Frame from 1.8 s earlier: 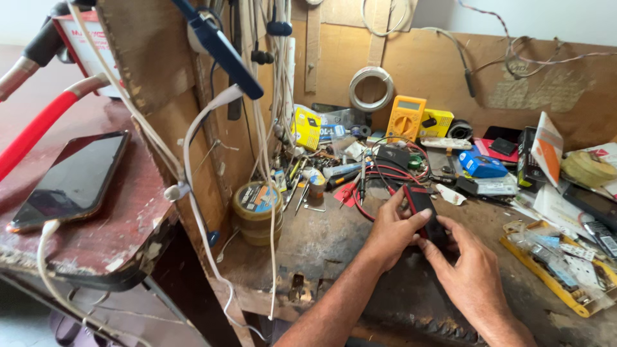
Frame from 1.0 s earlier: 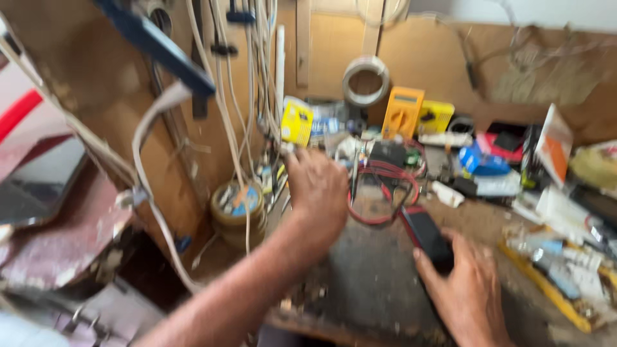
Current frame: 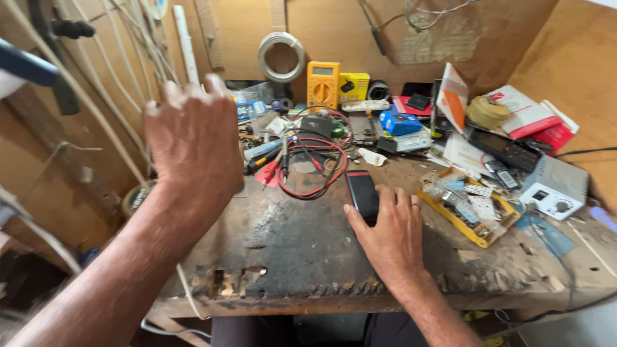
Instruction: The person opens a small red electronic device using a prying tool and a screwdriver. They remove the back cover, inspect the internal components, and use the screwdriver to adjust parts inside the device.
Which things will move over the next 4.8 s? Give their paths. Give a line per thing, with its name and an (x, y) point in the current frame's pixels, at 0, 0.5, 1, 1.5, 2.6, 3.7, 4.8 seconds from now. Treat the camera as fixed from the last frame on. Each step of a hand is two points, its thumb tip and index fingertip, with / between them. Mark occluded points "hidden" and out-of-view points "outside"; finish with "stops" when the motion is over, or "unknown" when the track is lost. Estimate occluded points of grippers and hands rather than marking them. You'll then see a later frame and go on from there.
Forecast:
small red mobile phone: (362, 195) (368, 181) (368, 182) (347, 181) (344, 171) (338, 162) (330, 142)
black phone back cover: (363, 196) (368, 181) (368, 183) (348, 182) (345, 171) (339, 162) (330, 141)
white prying tool with blue and yellow bands: hidden (395, 184) (405, 197) (400, 188) (382, 195) (373, 185) (365, 167)
left hand: (217, 135)/(205, 103) (368, 194)/(361, 173) (378, 194)/(343, 169) (365, 192)/(332, 179) (342, 168)/(344, 157) (339, 159)/(336, 148) (343, 139)/(320, 118)
right hand: (349, 209)/(376, 190) (401, 179)/(387, 180) (404, 191)/(398, 181) (401, 191)/(395, 190) (374, 190)/(376, 183) (364, 176)/(369, 170) (356, 160)/(358, 153)

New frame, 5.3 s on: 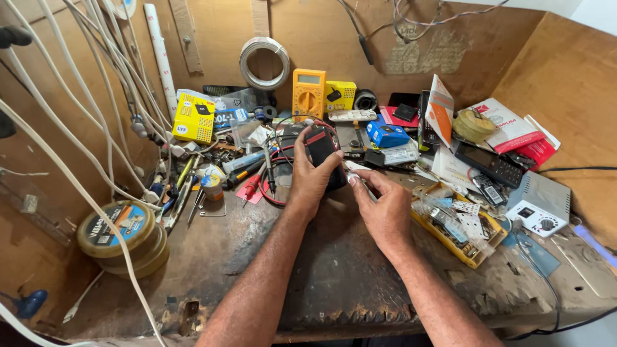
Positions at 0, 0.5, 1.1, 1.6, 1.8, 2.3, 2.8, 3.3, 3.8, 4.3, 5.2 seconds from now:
small red mobile phone: (325, 156) (329, 159) (328, 168) (325, 162) (325, 162) (329, 163) (330, 164) (334, 165) (335, 166) (333, 161) (357, 173)
black phone back cover: (324, 154) (328, 157) (332, 167) (322, 165) (323, 165) (327, 167) (329, 168) (333, 169) (335, 170) (335, 158) (357, 172)
white prying tool with blue and yellow bands: (362, 185) (364, 180) (368, 184) (364, 193) (364, 194) (364, 195) (367, 191) (371, 192) (371, 190) (378, 200) (386, 161)
left hand: (340, 154)/(313, 127) (340, 151)/(320, 135) (318, 143)/(320, 132) (319, 145)/(316, 139) (318, 147)/(315, 138) (324, 146)/(314, 133) (328, 147)/(317, 136) (332, 148)/(322, 135) (332, 149)/(321, 135) (321, 151)/(312, 138) (370, 193)/(352, 141)
right hand: (353, 179)/(353, 170) (357, 178)/(356, 177) (361, 181)/(364, 177) (354, 188)/(357, 181) (353, 189)/(356, 182) (353, 190)/(355, 181) (357, 184)/(358, 180) (358, 184)/(359, 186) (362, 183)/(364, 182) (375, 175)/(374, 180) (364, 160)/(371, 160)

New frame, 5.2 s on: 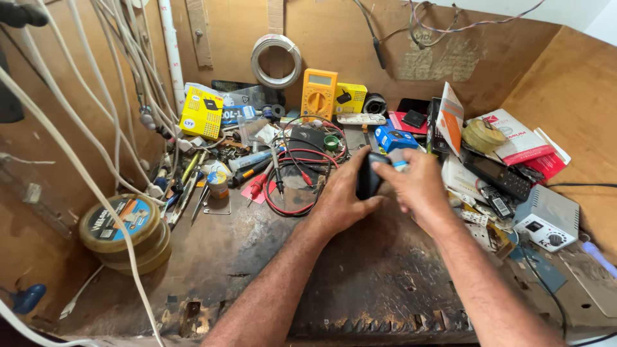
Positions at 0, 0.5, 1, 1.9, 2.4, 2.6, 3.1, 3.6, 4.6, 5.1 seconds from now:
small red mobile phone: (367, 177) (362, 170) (364, 172) (370, 177) (366, 177) (366, 176) (358, 172) (351, 178) (358, 183) (352, 191)
black phone back cover: (367, 176) (361, 168) (363, 170) (369, 176) (364, 175) (364, 174) (356, 168) (350, 175) (357, 181) (352, 187)
white prying tool with blue and yellow bands: (397, 167) (393, 179) (391, 175) (394, 179) (389, 176) (388, 174) (386, 177) (374, 168) (378, 179) (389, 191)
left hand: (380, 198)/(364, 144) (369, 192)/(357, 148) (371, 195)/(357, 147) (370, 202)/(362, 153) (370, 201)/(364, 151) (372, 200)/(365, 150) (374, 181)/(356, 147) (354, 165)/(354, 147) (365, 173)/(361, 155) (348, 169)/(358, 177)
right hand: (375, 164)/(382, 164) (389, 159)/(390, 159) (386, 161)/(389, 161) (388, 165)/(392, 167) (386, 161)/(386, 162) (386, 159)/(386, 157) (385, 159)/(387, 157) (371, 154)/(372, 155) (381, 170)/(388, 168) (363, 200)/(369, 183)

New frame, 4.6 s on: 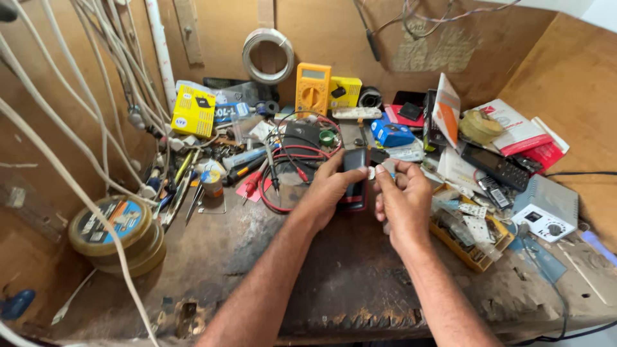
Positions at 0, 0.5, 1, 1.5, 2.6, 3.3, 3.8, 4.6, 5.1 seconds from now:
small red mobile phone: (355, 179) (349, 188) (346, 161) (335, 164) stops
black phone back cover: (354, 177) (348, 184) (340, 160) (332, 167) (337, 165) stops
white prying tool with blue and yellow bands: (375, 175) (386, 187) (379, 186) (372, 182) (374, 198) (377, 198) stops
left hand: (362, 169)/(358, 151) (344, 166)/(354, 174) (362, 162)/(348, 154) (340, 159)/(327, 133) (329, 154)/(334, 150) (335, 155)/(337, 146) (335, 153)/(321, 142) stops
right hand: (378, 167)/(384, 164) (360, 197)/(365, 180) (355, 187)/(367, 181) (370, 185)/(370, 184) (360, 190)/(363, 182) (362, 185)/(364, 175) stops

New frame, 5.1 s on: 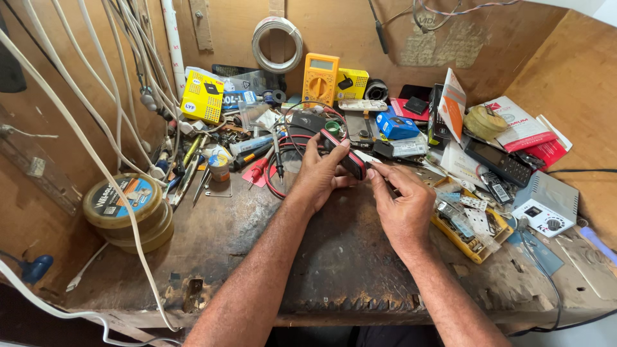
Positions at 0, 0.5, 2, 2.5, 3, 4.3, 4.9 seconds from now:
black phone back cover: (346, 152) (346, 152) (345, 149) (356, 154) (358, 157) (392, 166) (374, 153)
left hand: (345, 144)/(325, 133) (350, 147)/(324, 132) (343, 149)/(323, 120) (349, 153)/(355, 136) (349, 154)/(358, 139) (339, 151)/(346, 126) (331, 144)/(341, 127)
right hand: (373, 173)/(375, 162) (372, 172)/(375, 161) (378, 180)/(386, 172) (358, 182)/(364, 160) (363, 180)/(366, 160) (409, 172)/(422, 158) (350, 188)/(349, 168)

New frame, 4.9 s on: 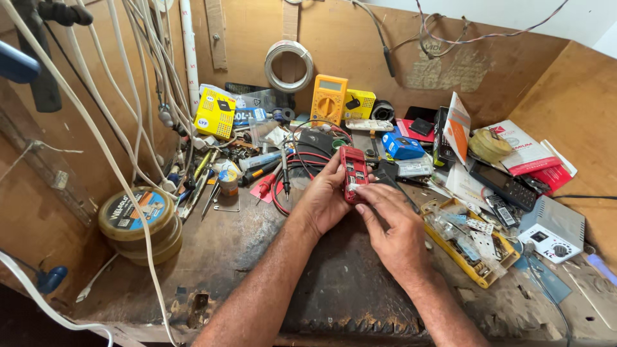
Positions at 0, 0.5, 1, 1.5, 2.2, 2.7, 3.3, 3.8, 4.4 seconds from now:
small red mobile phone: (355, 174) (357, 176) (359, 178) (362, 181) (378, 206) (381, 185) (359, 181) stops
small white paper scrap: (354, 188) (357, 190) (359, 192) (358, 194) (364, 212) (369, 184) hidden hidden (353, 170)
left hand: (341, 163)/(351, 146) (344, 165)/(353, 147) (346, 166)/(357, 151) (351, 168)/(361, 153) (372, 179)/(381, 193) (374, 190)/(378, 173) (371, 184)/(373, 179) (371, 188)/(373, 178) (370, 189)/(372, 181)
right hand: (360, 207)/(360, 187) (359, 209)/(358, 190) (361, 209)/(360, 193) (365, 205)/(363, 193) (387, 185)/(398, 167) (398, 183)/(413, 168) (362, 179)/(362, 169) (361, 182)/(359, 173) (366, 180)/(358, 173)

